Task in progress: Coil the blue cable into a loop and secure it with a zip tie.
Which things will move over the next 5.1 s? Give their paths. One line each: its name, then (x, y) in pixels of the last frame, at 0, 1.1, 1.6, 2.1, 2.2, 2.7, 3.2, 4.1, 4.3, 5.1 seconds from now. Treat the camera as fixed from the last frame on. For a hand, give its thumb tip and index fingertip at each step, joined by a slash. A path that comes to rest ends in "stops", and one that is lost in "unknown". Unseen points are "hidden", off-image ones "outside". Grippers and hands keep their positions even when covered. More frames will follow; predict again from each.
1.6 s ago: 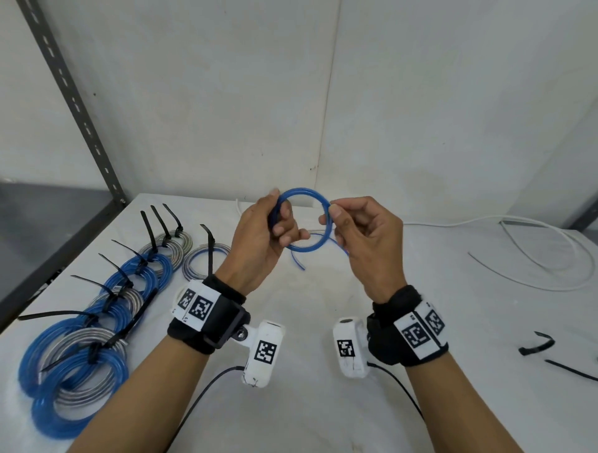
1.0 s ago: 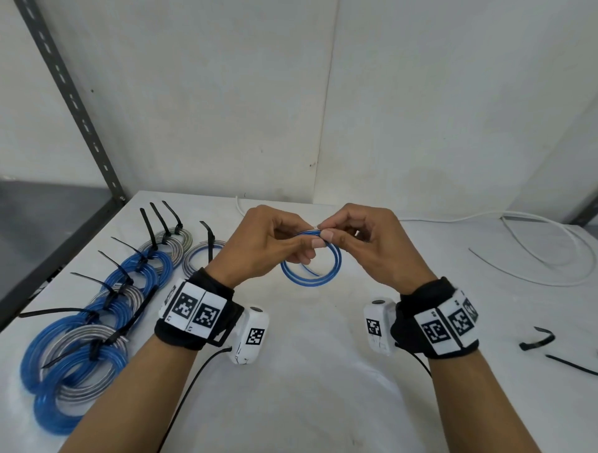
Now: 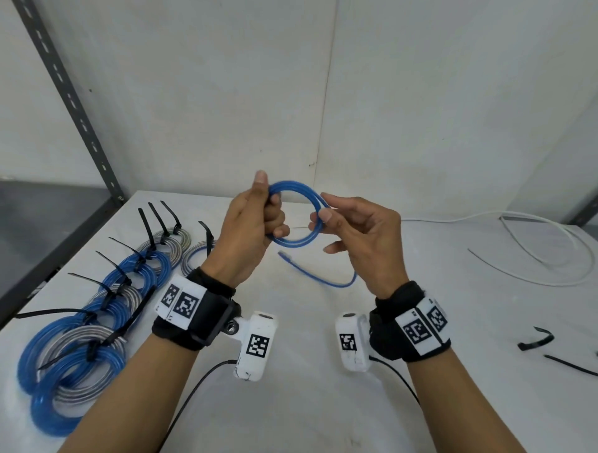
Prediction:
blue cable: (295, 215) (289, 211) (297, 248) (300, 233) (305, 248) (285, 213) (304, 244) (291, 214) (297, 259) (299, 208)
left hand: (261, 171)/(275, 204) (253, 172)/(266, 203) (296, 205)/(288, 239) (282, 198)/(289, 228) (295, 200)/(291, 238) (246, 175)/(262, 211) (295, 202)/(297, 243) (267, 182)/(277, 214) (303, 224)/(291, 251) (271, 184)/(287, 208)
right hand: (325, 211)/(323, 198) (316, 214)/(314, 200) (320, 235)/(313, 222) (323, 222)/(316, 210) (322, 229)/(315, 220) (319, 210)/(325, 194) (323, 225)/(324, 224) (321, 218)/(321, 201) (318, 235)/(310, 223) (329, 211)/(330, 195)

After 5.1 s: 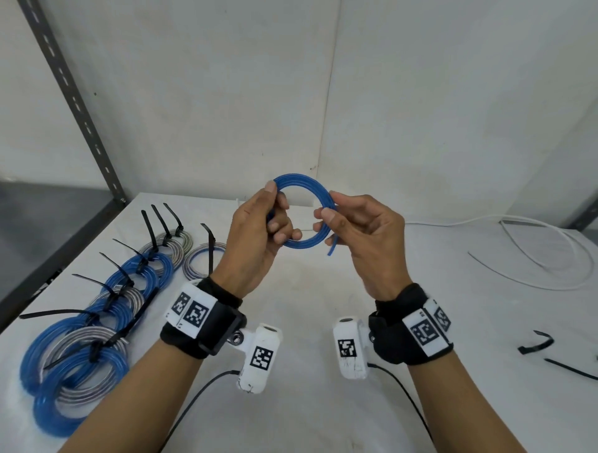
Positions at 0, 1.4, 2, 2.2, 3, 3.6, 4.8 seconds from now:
blue cable: (301, 211) (316, 243) (393, 287) (418, 317) (330, 259) (294, 245) (296, 249)
black zip tie: (538, 346) (538, 346) (538, 346) (538, 346) (363, 226) (310, 230) (309, 233)
left hand: (274, 187)/(289, 211) (306, 226)/(311, 230) (402, 251)/(395, 274) (428, 278)/(419, 303) (320, 223)/(321, 246) (290, 209)/(298, 218) (301, 222)/(310, 221)
right hand: (331, 214)/(331, 198) (336, 221)/(333, 211) (438, 254)/(431, 253) (547, 321)/(522, 299) (357, 223)/(355, 230) (320, 216)/(309, 232) (317, 223)/(313, 249)

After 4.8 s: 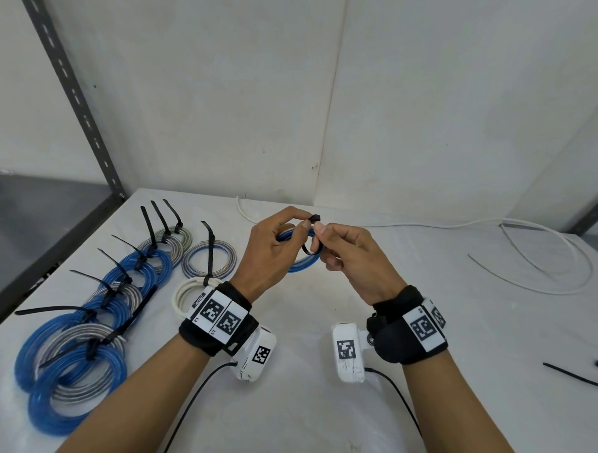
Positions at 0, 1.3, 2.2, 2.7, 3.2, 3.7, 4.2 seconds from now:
blue cable: (297, 248) (327, 279) (299, 267) (223, 292) (193, 295) (208, 260) (221, 255)
black zip tie: (311, 234) (341, 230) (309, 219) (206, 241) (161, 250) hidden hidden
left hand: (303, 221)/(312, 221) (328, 236)/(335, 253) (298, 226)/(310, 228) (227, 260)/(205, 242) (189, 267)/(186, 249) (188, 241)/(184, 236) (195, 240)/(194, 234)
right hand: (320, 223)/(315, 250) (354, 192)/(351, 194) (323, 178)/(325, 181) (216, 206)/(237, 213) (221, 304)/(221, 292) (231, 282)/(252, 266) (249, 261)/(263, 250)

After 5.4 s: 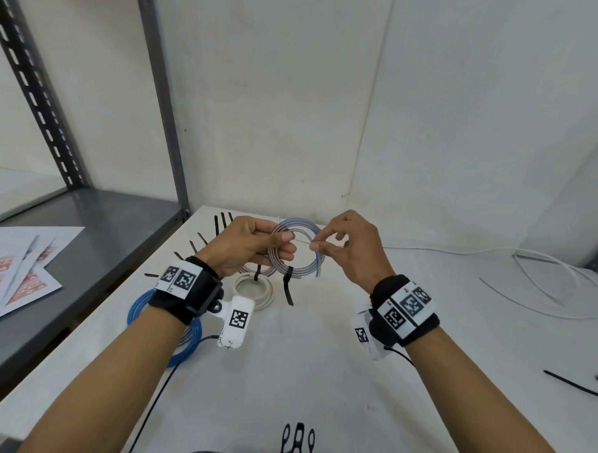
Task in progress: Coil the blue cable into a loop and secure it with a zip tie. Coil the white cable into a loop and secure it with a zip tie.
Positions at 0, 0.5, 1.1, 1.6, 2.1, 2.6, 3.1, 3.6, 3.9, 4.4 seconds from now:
blue cable: (296, 248) (296, 250) (269, 256) (251, 298) (241, 321) (244, 317) (243, 315) (247, 319) stops
black zip tie: (288, 284) (292, 279) (270, 282) (246, 325) (228, 342) (235, 340) (234, 337) (229, 342) stops
white cable: (495, 249) (495, 249) (495, 249) (495, 249) (495, 249) (495, 249) (495, 249) (495, 249) (435, 241) (331, 189)
tied blue cable coil: (179, 344) (179, 344) (179, 344) (179, 344) hidden hidden hidden (208, 316) (218, 312) (249, 290)
left hand: (291, 236)/(294, 240) (287, 247)/(289, 247) (261, 253)/(265, 254) (245, 287)/(242, 289) (222, 301)/(238, 296) (229, 304)/(237, 294) (229, 294)/(237, 288) (286, 246)/(281, 250) (296, 246)/(291, 249) (311, 203)/(289, 188)
right hand: (312, 242)/(321, 238) (311, 242)/(314, 233) (284, 257)/(291, 246) (269, 291)/(272, 294) (255, 330)/(264, 308) (257, 330)/(261, 316) (259, 334)/(265, 321) (323, 262)/(329, 248) (344, 255)/(343, 245) (356, 196)/(341, 197)

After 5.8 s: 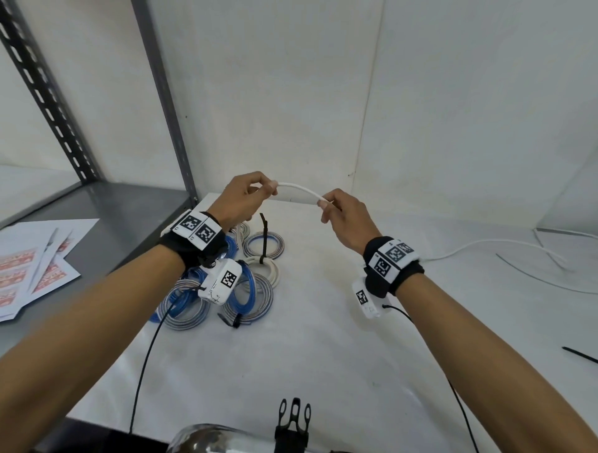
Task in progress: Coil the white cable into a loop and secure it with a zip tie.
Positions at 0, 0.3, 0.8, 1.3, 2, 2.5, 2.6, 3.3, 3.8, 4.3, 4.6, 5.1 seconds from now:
white cable: (301, 189) (290, 203) (241, 212) (222, 218) (334, 129) (388, 155) (394, 168) (373, 178) (334, 151) (346, 168) (367, 186) (361, 188)
tied blue cable coil: (240, 288) (231, 300) (233, 305) (231, 303) stops
left hand: (276, 180)/(275, 195) (280, 177)/(280, 193) (277, 183)/(275, 200) (274, 181)/(260, 202) (286, 105)/(279, 117) (353, 175)/(345, 198) (354, 186)/(347, 209) (353, 188)/(350, 212) (288, 174)/(288, 183) (332, 179)/(343, 196) (352, 198)/(345, 222) (346, 189)/(340, 213)
right hand: (319, 203)/(323, 201) (271, 236)/(279, 236) (251, 273)/(244, 250) (254, 263)/(261, 249) (369, 188)/(364, 196) (374, 190)/(371, 199) (376, 185)/(376, 195) (380, 177)/(375, 197) (386, 203)/(387, 209) (350, 221)/(354, 241) (351, 205)/(364, 205) (366, 186)/(368, 212)

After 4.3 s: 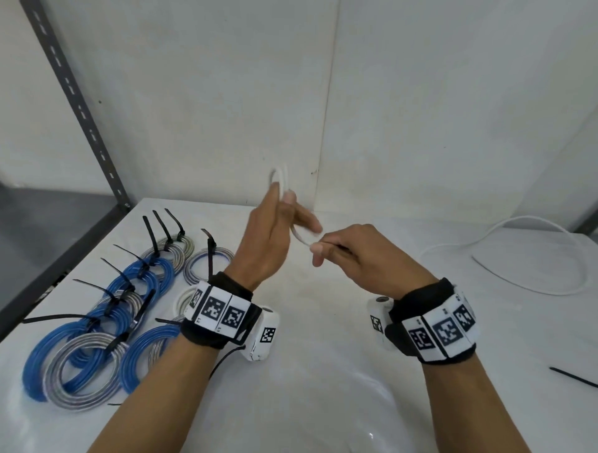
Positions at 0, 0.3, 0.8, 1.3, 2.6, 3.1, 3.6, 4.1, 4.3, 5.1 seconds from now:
white cable: (292, 205) (329, 231) (320, 233) (243, 193) (278, 203) (283, 198) (315, 225) (320, 231) (326, 232) (267, 190)
left hand: (287, 189)/(303, 211) (314, 212)/(307, 245) (306, 200)/(299, 235) (207, 175)/(218, 193) (252, 177)/(250, 204) (291, 191)/(305, 197) (306, 202)/(292, 244) (299, 187)/(306, 230) (300, 187)/(306, 230) (271, 184)/(287, 196)
right hand: (313, 243)/(319, 267) (312, 223)/(329, 222) (331, 197)/(335, 228) (333, 228)/(336, 245) (354, 205)/(350, 207) (313, 233)/(317, 256) (345, 204)/(350, 207) (333, 200)/(331, 210) (335, 200)/(332, 213) (298, 232)/(302, 239)

